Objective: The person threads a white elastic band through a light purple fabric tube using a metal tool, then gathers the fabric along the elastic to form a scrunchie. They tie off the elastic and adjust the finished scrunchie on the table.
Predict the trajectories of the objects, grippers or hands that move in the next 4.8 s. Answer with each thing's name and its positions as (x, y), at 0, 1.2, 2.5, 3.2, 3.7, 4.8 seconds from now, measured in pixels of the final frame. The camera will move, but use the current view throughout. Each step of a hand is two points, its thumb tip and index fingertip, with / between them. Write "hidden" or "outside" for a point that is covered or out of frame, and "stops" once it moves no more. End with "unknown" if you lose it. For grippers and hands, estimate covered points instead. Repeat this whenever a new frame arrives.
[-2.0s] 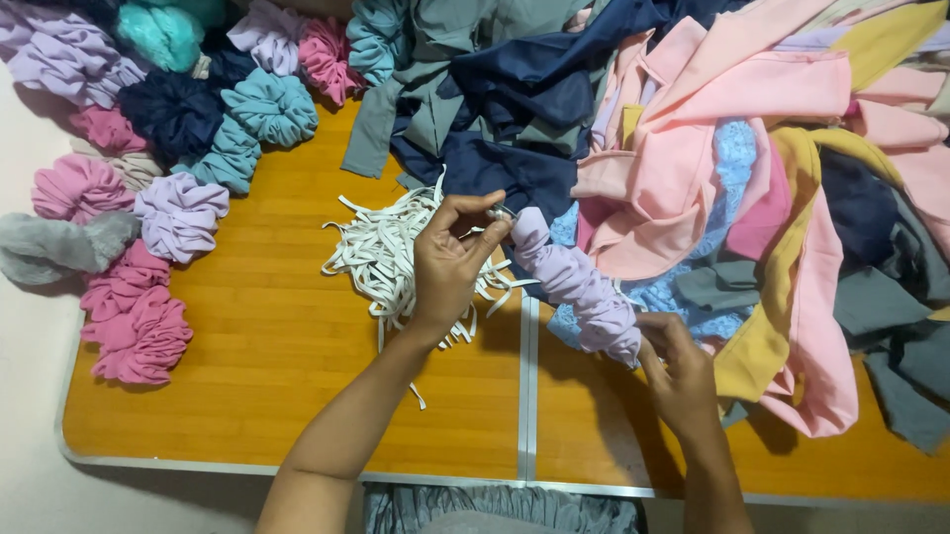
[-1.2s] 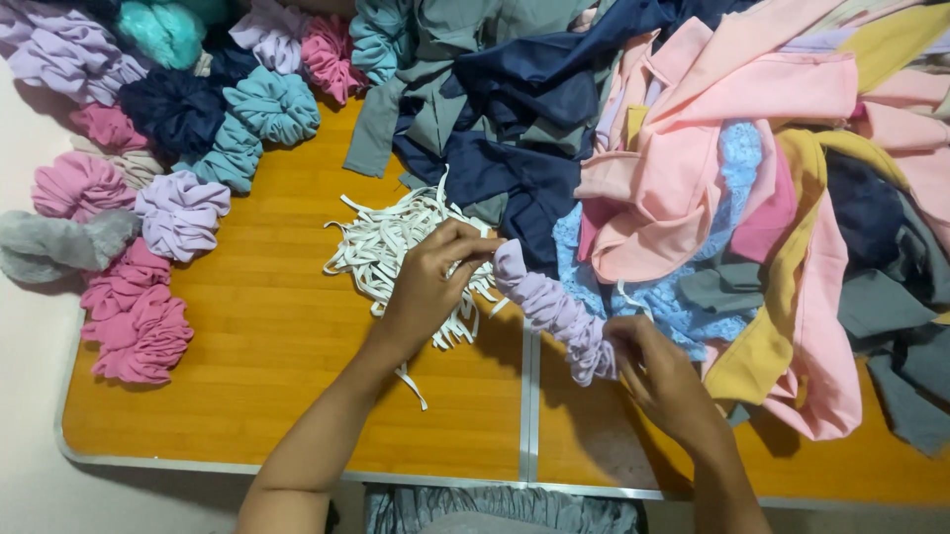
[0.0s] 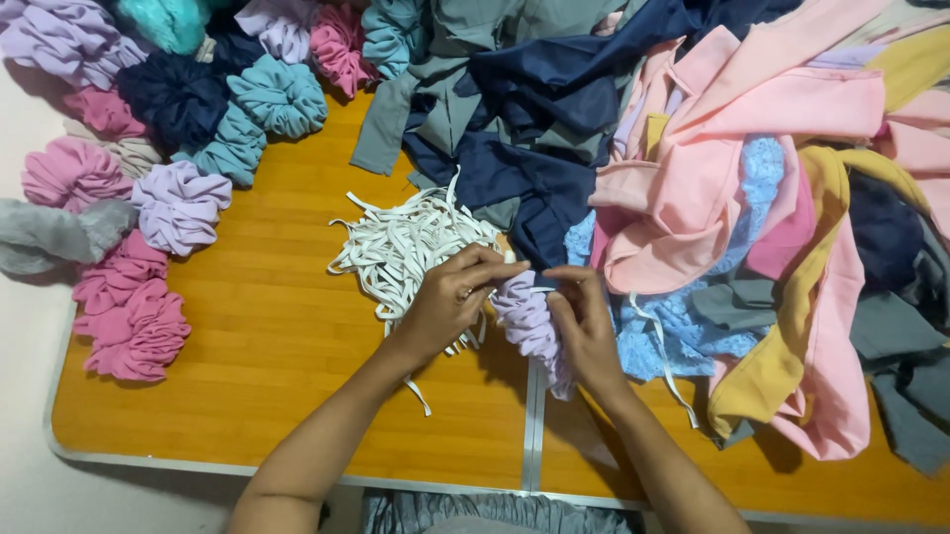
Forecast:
light purple fabric tube: (534, 329) (527, 347) (541, 341) (535, 276) (534, 286) (537, 315)
white elastic band: (514, 263) (525, 293) (542, 291) (529, 245) (530, 253) (527, 253)
left hand: (499, 281)/(522, 268) (526, 302)/(520, 284) (532, 287)/(535, 278) (530, 239)/(535, 231) (526, 243)/(529, 237) (530, 256)/(524, 241)
right hand: (551, 291)/(547, 266) (530, 316)/(534, 288) (542, 300)/(549, 278) (547, 252)/(537, 243) (547, 261)/(540, 249) (536, 248)/(533, 236)

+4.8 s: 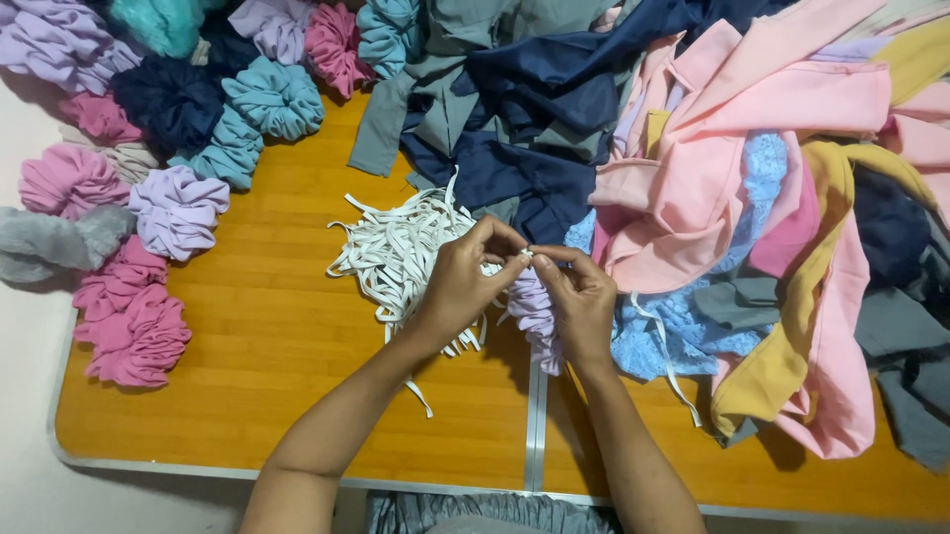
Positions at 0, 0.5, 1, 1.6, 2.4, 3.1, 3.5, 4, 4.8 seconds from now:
light purple fabric tube: (536, 317) (537, 317) (537, 318) (536, 308) (537, 330) (533, 312) (532, 315) (533, 324) (528, 295)
left hand: (529, 258)/(523, 243) (520, 262)/(521, 246) (517, 260)/(518, 244) (512, 251)/(511, 241) (530, 273)/(526, 271) (511, 256)/(513, 243) (504, 260)/(510, 243) (512, 268)/(515, 253) (563, 357)/(562, 347)
right hand: (534, 251)/(531, 238) (578, 299)/(575, 276) (577, 352)/(587, 314) (577, 353)/(582, 343) (552, 349)/(564, 297) (585, 342)/(579, 303) (576, 363)/(575, 314) (566, 373)/(573, 322) (569, 357)/(585, 311)

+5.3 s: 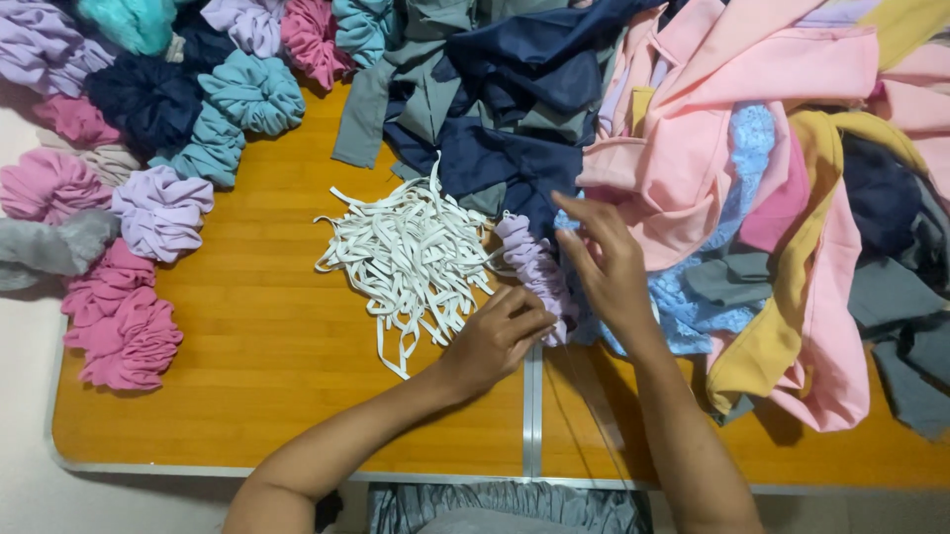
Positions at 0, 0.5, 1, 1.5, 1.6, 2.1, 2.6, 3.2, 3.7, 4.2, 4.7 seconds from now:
light purple fabric tube: (534, 273) (524, 230) (538, 301) (554, 284) (555, 286) (560, 288) (555, 287) (558, 276) stops
white elastic band: hidden (542, 156) (562, 225) (580, 237) (583, 237) (589, 244) (586, 245) (587, 234) stops
thin metal threading rod: (570, 420) (529, 420) (485, 420) (485, 435) (485, 436) (487, 438) (486, 437) (438, 429) stops
left hand: (554, 328)/(554, 323) (500, 242)/(496, 246) (549, 289)/(550, 285) (573, 314)/(572, 311) (575, 318)/(574, 315) (575, 320)/(576, 320) (569, 319)/(569, 319) (554, 299)/(551, 301) (556, 296)/(553, 297) (556, 299)/(553, 299) (551, 289)/(550, 290)
right hand: (558, 232)/(554, 195) (535, 187)/(545, 168) (557, 273)/(558, 258) (584, 249)/(600, 217) (587, 250)/(602, 219) (601, 241)/(604, 229) (602, 235)/(604, 234) (603, 227)/(610, 221) (603, 228)/(601, 225) (604, 236)/(604, 226) (597, 235)/(603, 212)

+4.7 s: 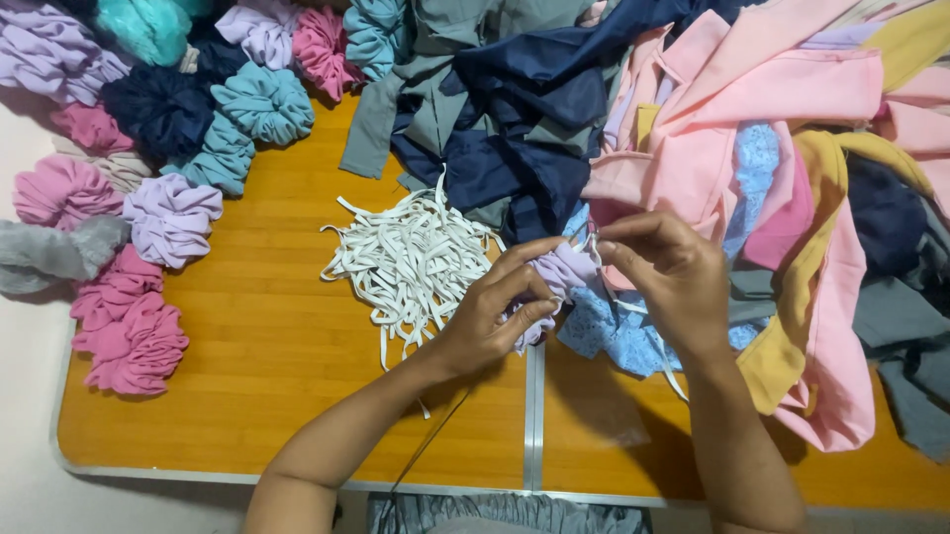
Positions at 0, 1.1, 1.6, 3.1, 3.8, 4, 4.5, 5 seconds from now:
white elastic band: (591, 246) (599, 249) (594, 249) (585, 269) (585, 268) (584, 268) (584, 272) (595, 251)
thin metal threading rod: (432, 438) (425, 437) (421, 433) (417, 431) (415, 428) (415, 428) (413, 431) (404, 424)
left hand: (554, 301)/(552, 302) (548, 306)/(549, 306) (538, 306)/(532, 304) (540, 305)/(534, 306) (541, 304)/(534, 302) (540, 303)/(536, 301) (538, 304)/(532, 305) (543, 307)/(535, 309)
right hand: (601, 247)/(607, 225) (614, 237)/(616, 237) (639, 227)/(640, 206) (592, 259)/(596, 253) (595, 265)/(593, 246) (587, 266)/(593, 251) (589, 264)/(591, 264) (609, 247)/(618, 247)

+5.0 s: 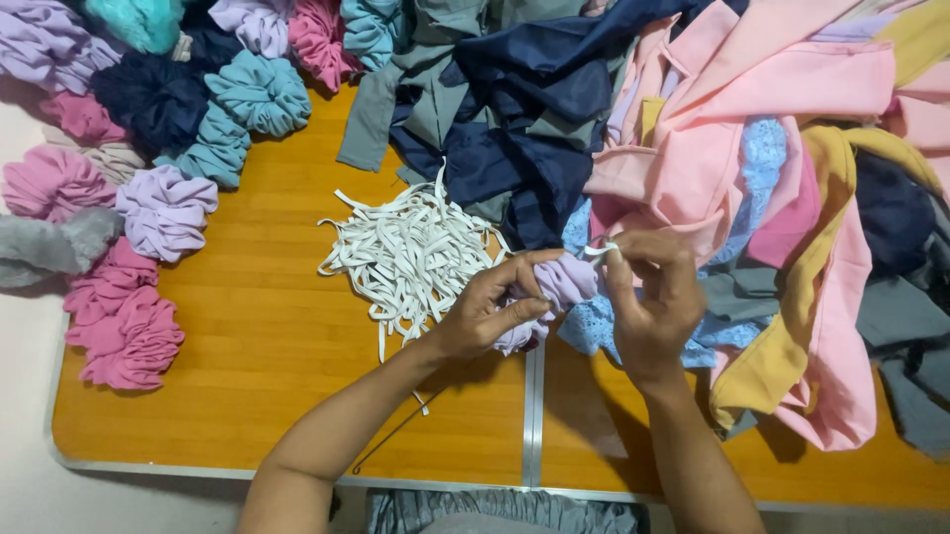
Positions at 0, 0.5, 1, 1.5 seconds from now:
light purple fabric tube: (555, 289) (558, 286) (556, 286) (534, 272)
white elastic band: (600, 249) (599, 250) (593, 246) (555, 288)
left hand: (545, 305)/(537, 307) (547, 304)/(541, 306) (547, 303)/(543, 305) (523, 279)/(516, 282)
right hand: (614, 245)/(623, 245) (611, 252)/(618, 237) (604, 251)/(611, 240) (659, 229)/(658, 228)

